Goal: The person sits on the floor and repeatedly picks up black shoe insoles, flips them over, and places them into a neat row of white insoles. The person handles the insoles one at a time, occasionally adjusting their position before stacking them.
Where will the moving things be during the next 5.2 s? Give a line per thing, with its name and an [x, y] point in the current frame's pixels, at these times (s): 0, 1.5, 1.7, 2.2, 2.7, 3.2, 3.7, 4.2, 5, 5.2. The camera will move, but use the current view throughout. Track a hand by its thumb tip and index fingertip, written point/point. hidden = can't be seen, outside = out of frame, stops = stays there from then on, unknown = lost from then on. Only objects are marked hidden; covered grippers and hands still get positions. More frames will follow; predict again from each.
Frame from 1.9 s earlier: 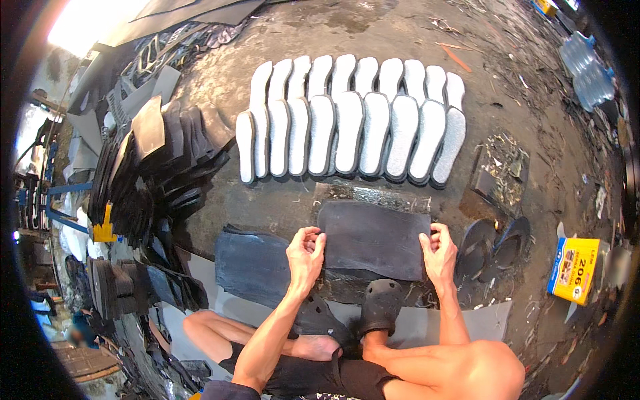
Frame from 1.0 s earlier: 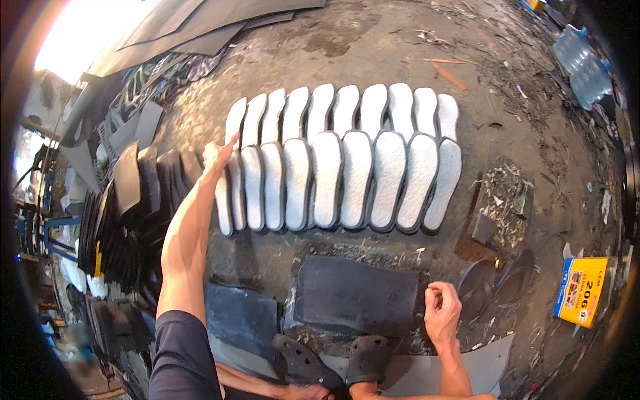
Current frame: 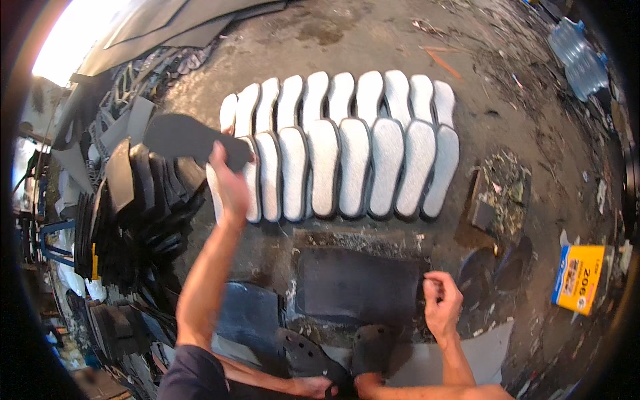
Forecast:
black and white insole: [196, 141] [431, 289] [374, 295] [357, 273] stops
black and white insole: [214, 190] [214, 190] [214, 190] [214, 190] [214, 190] [214, 190] [214, 190] [210, 181] [359, 325] [356, 322]
left hand: [213, 146]/[232, 135] [320, 296]/[311, 272] [322, 301]/[310, 278] [307, 275]/[299, 263] [308, 274]/[302, 263] [308, 268]/[302, 266] [270, 244]/[255, 239] [209, 209]/[205, 212] [307, 313]/[319, 308] [322, 309]/[325, 304]
right hand: [425, 284]/[426, 277] [471, 291]/[474, 268] [425, 294]/[434, 278] [405, 280]/[412, 264] [406, 278]/[412, 263] [405, 272]/[418, 263] [427, 270]/[431, 257] [430, 277]/[430, 272] [413, 303]/[425, 265] [413, 308]/[412, 290]

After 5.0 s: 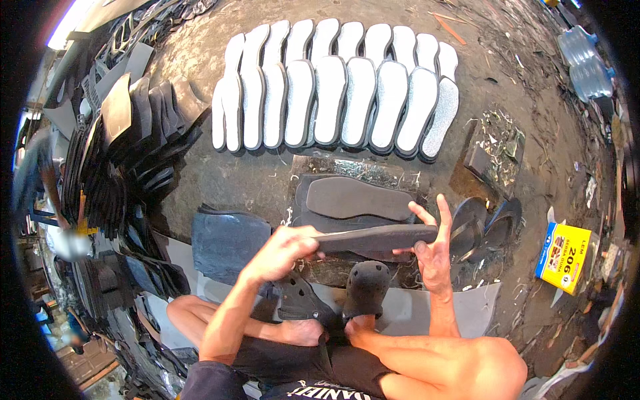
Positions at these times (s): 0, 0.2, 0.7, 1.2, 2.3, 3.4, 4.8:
black rubber sheet: [356, 221] [356, 221] [359, 222] [351, 210] [356, 203] [356, 203] [353, 279]
black and white insole: [372, 238] [364, 243] [425, 196] [403, 202] [358, 222] [362, 219] hidden
left hand: [309, 237]/[320, 236] [322, 238]/[325, 235] [340, 248]/[343, 220] [326, 241]/[324, 217] [308, 227]/[304, 221] [312, 223]/[305, 223] [342, 255]/[350, 226]
right hand: [417, 236]/[429, 202] [413, 247]/[412, 230] [461, 228]/[461, 213] [450, 217]/[450, 206] [408, 216]/[413, 202] [404, 216]/[428, 200] [391, 245]/[389, 235]

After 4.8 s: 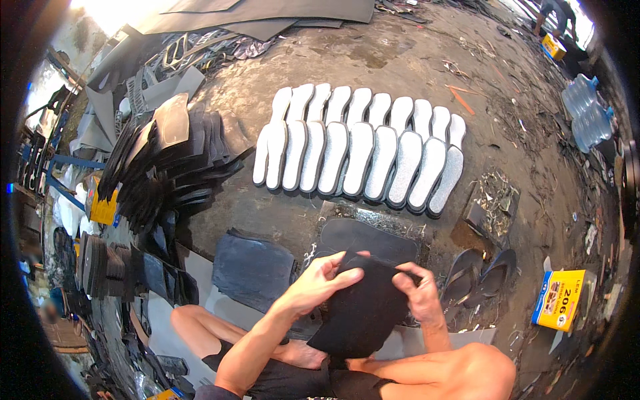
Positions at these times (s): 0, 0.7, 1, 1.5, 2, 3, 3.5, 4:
black rubber sheet: [362, 303] [382, 308] [353, 356] [354, 334] [144, 261] [149, 269] stops
stack of dark rubber sheets: [253, 270] [253, 270] [253, 270] [253, 270] [253, 270] [253, 267] [282, 292] [322, 288]
left hand: [358, 276]/[364, 258] [388, 318]/[383, 302] [346, 362]/[355, 334] [320, 354]/[331, 327] [148, 281]/[155, 275] [228, 266]/[227, 261] [295, 376]/[284, 367] [268, 330]/[280, 304]
right hand: [396, 278]/[395, 272] [383, 330]/[380, 291] [374, 368]/[391, 332] [377, 303]/[395, 292] [354, 303]/[365, 280] [330, 354]/[325, 325] [321, 324]/[326, 277] [343, 318]/[354, 275]

